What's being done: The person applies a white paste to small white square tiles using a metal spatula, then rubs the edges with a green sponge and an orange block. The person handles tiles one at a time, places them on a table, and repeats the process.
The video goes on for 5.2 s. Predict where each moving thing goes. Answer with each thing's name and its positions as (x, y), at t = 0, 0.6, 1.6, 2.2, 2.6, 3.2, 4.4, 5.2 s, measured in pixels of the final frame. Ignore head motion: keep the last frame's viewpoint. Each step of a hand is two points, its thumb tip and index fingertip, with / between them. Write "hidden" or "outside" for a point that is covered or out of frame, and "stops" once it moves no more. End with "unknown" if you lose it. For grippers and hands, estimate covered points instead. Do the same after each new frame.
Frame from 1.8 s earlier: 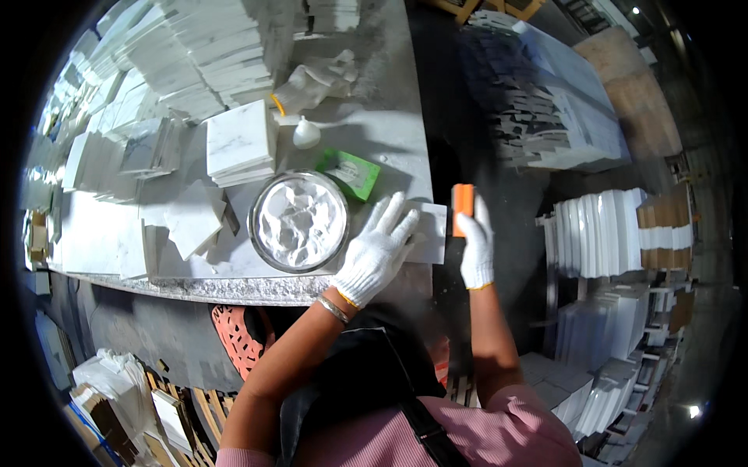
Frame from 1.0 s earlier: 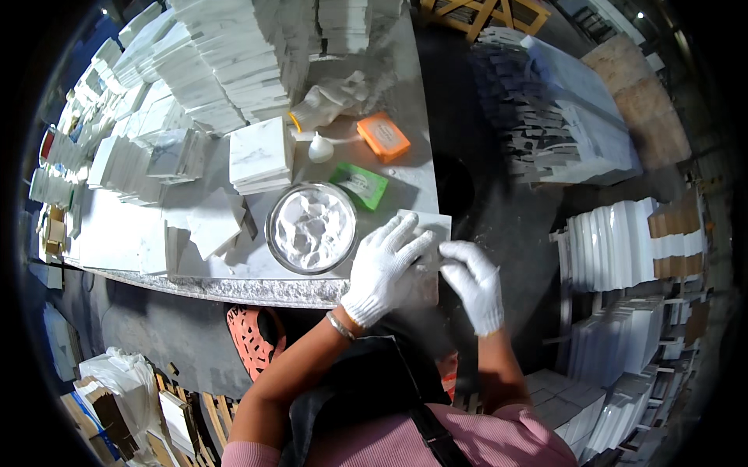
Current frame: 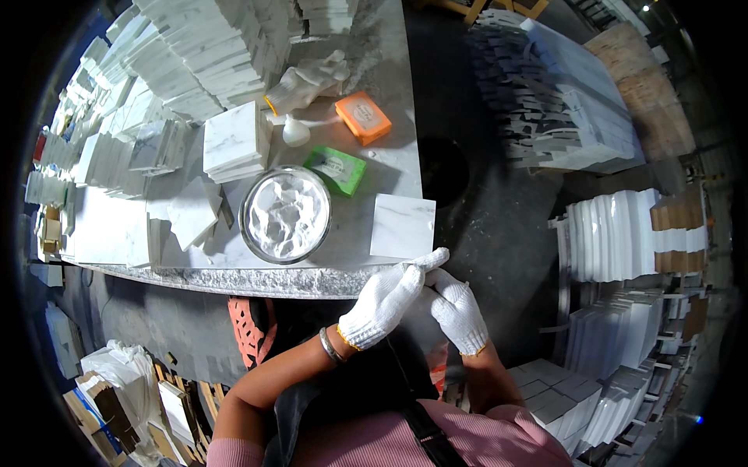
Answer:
white square marble tile: (403, 226) (410, 229) (412, 229) (411, 229) (411, 229) (411, 229) (420, 232) (387, 244)
thin metal scraper blade: (411, 266) (431, 210) (435, 240) (428, 230) (424, 229) (438, 273) (452, 242) (419, 216)
left hand: (418, 270)/(437, 261) (398, 261)/(397, 204) (402, 260)/(399, 203) (402, 260)/(398, 203) (401, 260)/(399, 203) (404, 265)/(397, 205) (419, 259)/(417, 196) (380, 266)/(388, 233)
right hand: (418, 292)/(412, 279) (446, 221)/(440, 202) (448, 252)/(441, 233) (444, 238)/(436, 223) (439, 238)/(430, 223) (457, 277)/(446, 261) (455, 256)/(456, 229) (428, 234)/(421, 212)

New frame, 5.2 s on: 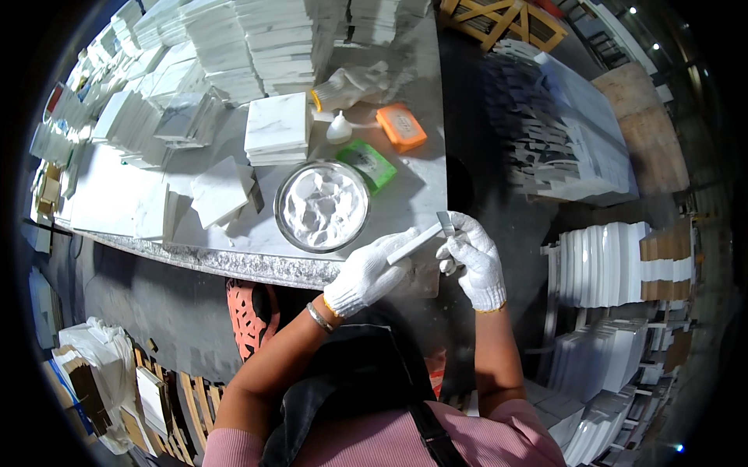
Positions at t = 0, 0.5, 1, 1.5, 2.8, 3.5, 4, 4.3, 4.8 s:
white square marble tile: (415, 245) (431, 236) (439, 247) (429, 245) (430, 243) (446, 240) (431, 242) (428, 243) (425, 237)
thin metal scraper blade: (445, 223) (474, 241) (418, 236) hidden hidden (461, 257) (439, 277) (450, 231) (440, 246)
left hand: (405, 265)/(417, 235) (417, 245)/(425, 226) (418, 249)/(421, 234) (418, 251)/(427, 236) (422, 252)/(429, 238) (437, 237)/(444, 208) (420, 267)/(414, 218) (413, 278)/(412, 218) (412, 271)/(410, 214)
right hand: (452, 240)/(446, 219) (487, 248)/(481, 237) (444, 234)/(423, 221) (457, 253)/(438, 240) (468, 253)/(447, 244) (469, 261)/(459, 243) (454, 274)/(445, 258) (462, 243)/(456, 226) (455, 255)/(448, 238)

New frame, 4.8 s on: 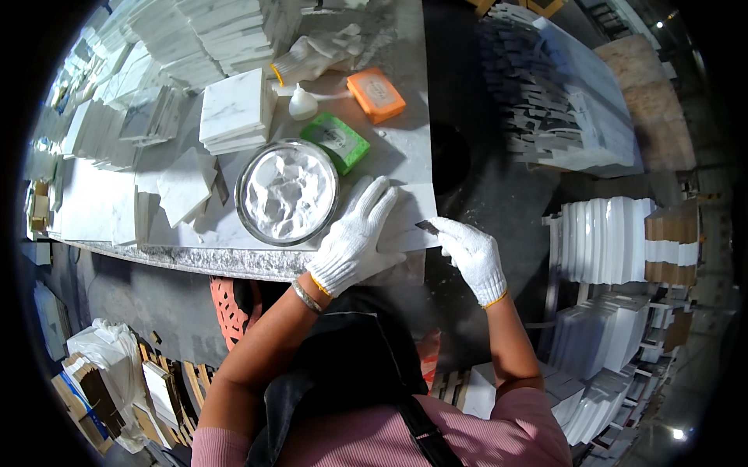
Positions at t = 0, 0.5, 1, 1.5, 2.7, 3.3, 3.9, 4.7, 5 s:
thin metal scraper blade: (427, 226) (424, 223) (421, 220) (420, 215) (451, 244) (440, 270) (334, 259) (200, 306) (195, 278)
left hand: (395, 255)/(391, 192) (398, 255)/(393, 191) (396, 255)/(393, 192) (396, 253)/(396, 190) (402, 264)/(398, 200) (431, 301)/(432, 267) (346, 280)/(361, 278) (210, 322)/(221, 316) (201, 294)/(215, 287)
right hand: (444, 236)/(435, 217) (443, 232)/(434, 214) (438, 231)/(430, 217) (440, 223)/(431, 209) (465, 258)/(457, 231) (445, 280)/(461, 230) (417, 260)/(409, 231) (235, 236)/(242, 184) (242, 268)/(235, 214)

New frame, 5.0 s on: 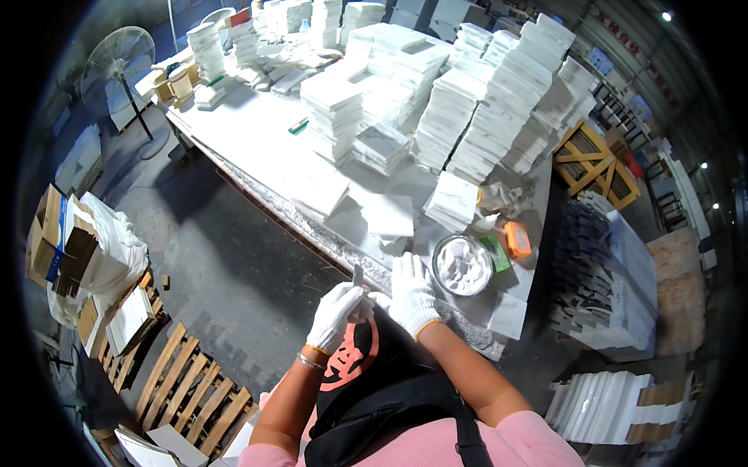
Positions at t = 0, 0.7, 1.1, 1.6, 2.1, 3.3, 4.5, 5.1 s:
thin metal scraper blade: (358, 276) (355, 277) (355, 278) (353, 279) (364, 278) (426, 303) (440, 334) (435, 331)
thin metal scraper blade: (409, 245) hidden hidden hidden (402, 259) (437, 321) hidden (440, 323)
left hand: (359, 289)/(365, 292) (354, 288)/(359, 293) (354, 288)/(360, 293) (354, 291)/(361, 293) (365, 291)/(371, 297) (423, 315)/(426, 317) (441, 342)/(440, 339) (442, 341)/(440, 336)
right hand: (374, 295)/(399, 258) (381, 283)/(407, 253) (378, 270)/(406, 243) (381, 275)/(411, 246) (394, 291)/(406, 280) (430, 338)/(432, 319) (450, 336)/(451, 320) (448, 338)/(448, 321)

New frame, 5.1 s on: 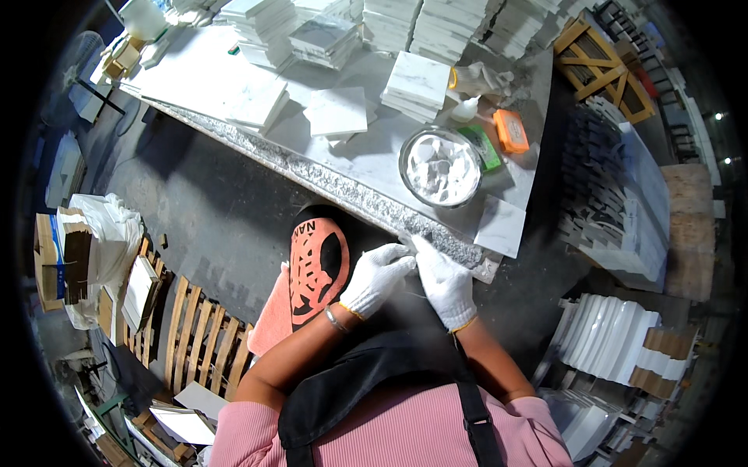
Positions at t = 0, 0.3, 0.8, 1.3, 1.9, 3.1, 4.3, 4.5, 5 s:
thin metal scraper blade: (408, 246) (414, 248) (415, 246) (418, 241) (417, 241) (419, 245) (417, 246) (411, 248) (428, 244)
thin metal scraper blade: (406, 239) (410, 236) (417, 232) (425, 227) (437, 225) (430, 230) (428, 231) (401, 242) (436, 221)
right hand: (424, 255)/(421, 235) (426, 249)/(424, 228) (428, 249)/(426, 227) (428, 247)/(426, 223) (445, 255)/(444, 228) (438, 249)/(436, 225) (432, 248)/(429, 226) (426, 255)/(421, 234) (448, 243)/(445, 220)

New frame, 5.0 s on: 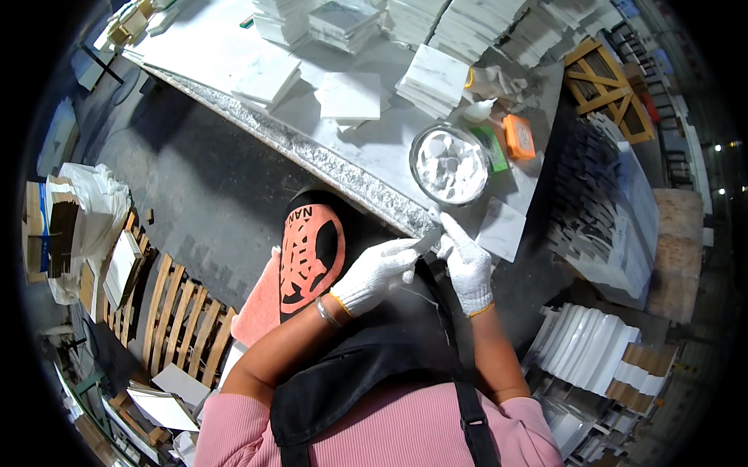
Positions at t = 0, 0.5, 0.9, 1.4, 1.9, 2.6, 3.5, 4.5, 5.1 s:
thin metal scraper blade: (428, 241) (413, 244) (420, 243) (414, 246) (427, 246) (428, 247) (416, 247) (422, 252) (413, 249)
thin metal scraper blade: (436, 218) (407, 235) (429, 229) (408, 237) (443, 229) (397, 245) (423, 222) (441, 220) (422, 225)
left hand: (413, 250)/(422, 244) (412, 255)/(416, 246) (413, 254)/(418, 245) (413, 260)/(417, 249) (417, 258)/(423, 251) (406, 263)/(410, 261) (403, 258)/(407, 252) (408, 266)/(413, 259) (404, 263)/(406, 258)
right hand: (447, 241)/(445, 218) (426, 250)/(424, 227) (434, 245)/(433, 222) (426, 253)/(424, 232) (446, 249)/(442, 226) (414, 266)/(412, 242) (428, 248)/(427, 223) (441, 240)/(437, 240) (427, 251)/(425, 228)

